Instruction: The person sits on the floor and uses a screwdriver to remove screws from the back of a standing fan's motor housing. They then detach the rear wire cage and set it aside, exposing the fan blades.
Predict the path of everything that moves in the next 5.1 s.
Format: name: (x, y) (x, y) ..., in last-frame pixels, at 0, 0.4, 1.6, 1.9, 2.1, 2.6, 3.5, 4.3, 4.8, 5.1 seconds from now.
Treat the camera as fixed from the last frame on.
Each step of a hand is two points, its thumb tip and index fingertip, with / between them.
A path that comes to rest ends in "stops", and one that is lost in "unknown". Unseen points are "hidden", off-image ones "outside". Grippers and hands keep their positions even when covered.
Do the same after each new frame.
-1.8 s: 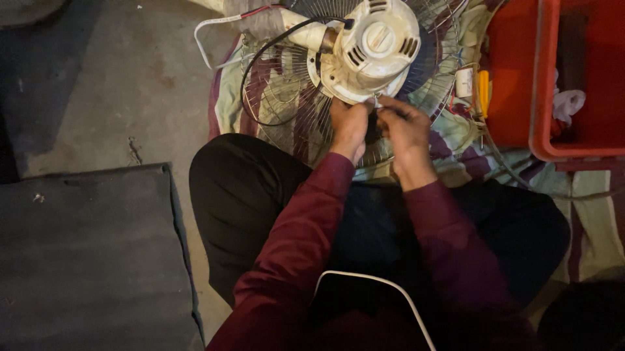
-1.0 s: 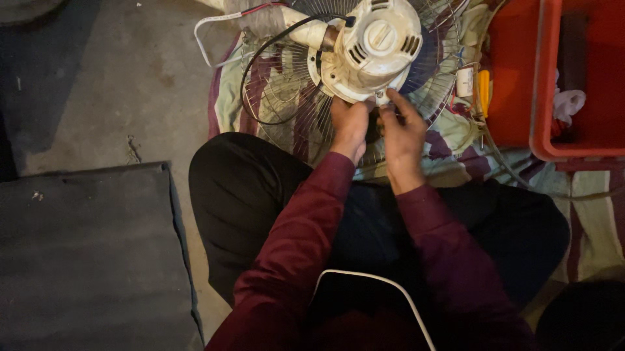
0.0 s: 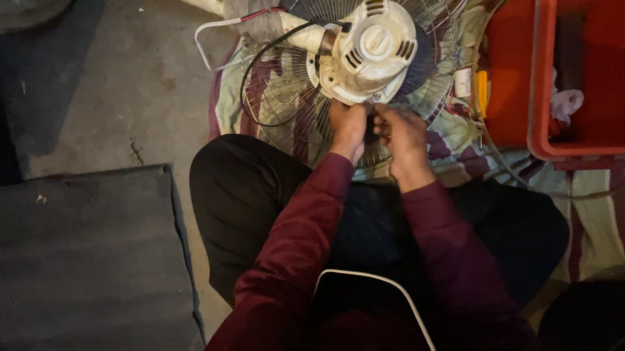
left hand: (368, 102)/(358, 90) (367, 102)/(358, 86) (366, 103)/(359, 86) (364, 102)/(358, 84) (368, 102)/(359, 85) (361, 100)/(354, 84) (357, 97)/(355, 85) stops
right hand: (386, 111)/(381, 105) (381, 108)/(385, 96) (388, 95)/(395, 87) (378, 109)/(383, 94) (376, 109)/(379, 91) (383, 106)/(379, 96) (375, 100)/(379, 100) (374, 101)/(379, 100) (407, 94)/(410, 88) (407, 94)/(411, 89)

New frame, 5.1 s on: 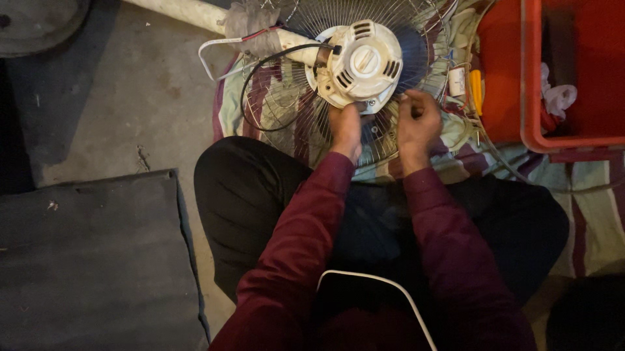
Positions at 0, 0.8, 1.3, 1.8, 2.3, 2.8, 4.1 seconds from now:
white standing fan with wire cage: (358, 66) (358, 64) (359, 63) (360, 55) (363, 57) (367, 47) (368, 57)
left hand: (356, 105)/(354, 88) (354, 102)/(356, 89) (353, 103)/(357, 90) (352, 92)/(354, 88) (359, 99)/(359, 79) (358, 91)/(362, 82) (367, 97)/(356, 83)
right hand: (406, 98)/(410, 93) (432, 100)/(445, 107) (451, 91)/(440, 91) (445, 97)/(429, 100) (455, 99)/(443, 106) (442, 96)/(429, 102) (446, 93)/(437, 100)

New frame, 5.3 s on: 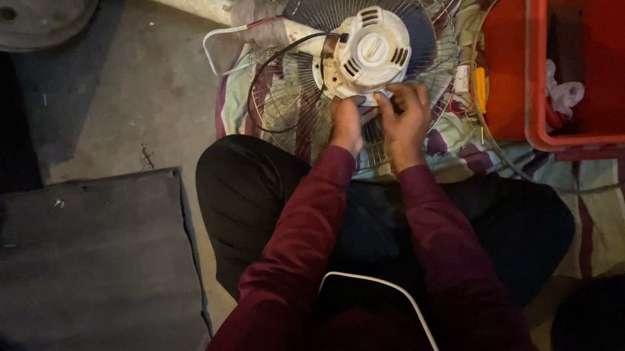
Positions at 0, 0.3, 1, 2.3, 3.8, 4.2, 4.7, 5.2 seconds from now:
white standing fan with wire cage: (365, 59) (364, 56) (366, 56) (365, 55) (366, 56) (368, 56) (364, 34) (363, 45)
left hand: (357, 97)/(359, 84) (360, 98)/(358, 85) (365, 97)/(360, 83) (367, 97)/(361, 84) (367, 97)/(364, 85) (360, 98)/(358, 80) (358, 71)/(367, 65) (348, 73)/(357, 69)
right hand: (379, 95)/(390, 87) (377, 98)/(390, 90) (382, 97)/(387, 91) (381, 96)/(387, 92) (382, 97)/(388, 89) (438, 105)/(448, 101) (444, 109)/(428, 103) (468, 98)/(452, 98)

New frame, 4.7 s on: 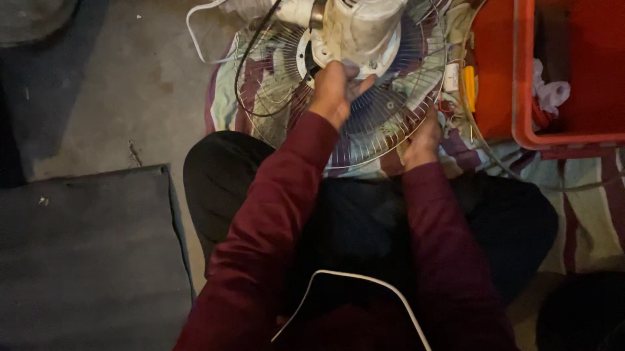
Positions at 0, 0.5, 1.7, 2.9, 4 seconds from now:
white standing fan with wire cage: (353, 29) (353, 41) (353, 50) stops
left hand: (348, 66)/(357, 61) (339, 69)/(347, 65) (348, 90)/(349, 77) (350, 90)/(347, 73) (353, 92)/(347, 75)
right hand: (435, 105)/(419, 99) (458, 94)/(442, 94) (367, 92)/(372, 86) stops

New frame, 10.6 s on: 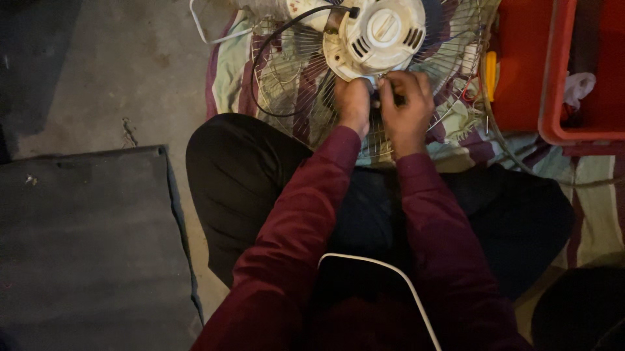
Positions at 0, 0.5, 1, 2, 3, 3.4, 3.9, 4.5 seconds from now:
white standing fan with wire cage: (374, 36) (372, 36) (374, 37) (376, 35) (378, 33) (378, 35) (378, 29) (393, 14)
left hand: (366, 80)/(360, 62) (367, 79)/(358, 61) (366, 80)/(359, 63) (370, 85)/(359, 58) (373, 74)/(369, 63) (395, 72)/(378, 55) (392, 65)/(372, 52) (382, 51)/(384, 46)
right hand: (383, 83)/(392, 77) (386, 83)/(390, 76) (385, 80)/(391, 77) (388, 76)/(395, 82) (403, 88)/(398, 87) (405, 87)/(396, 85) (403, 78)/(391, 78) (418, 81)/(424, 74)

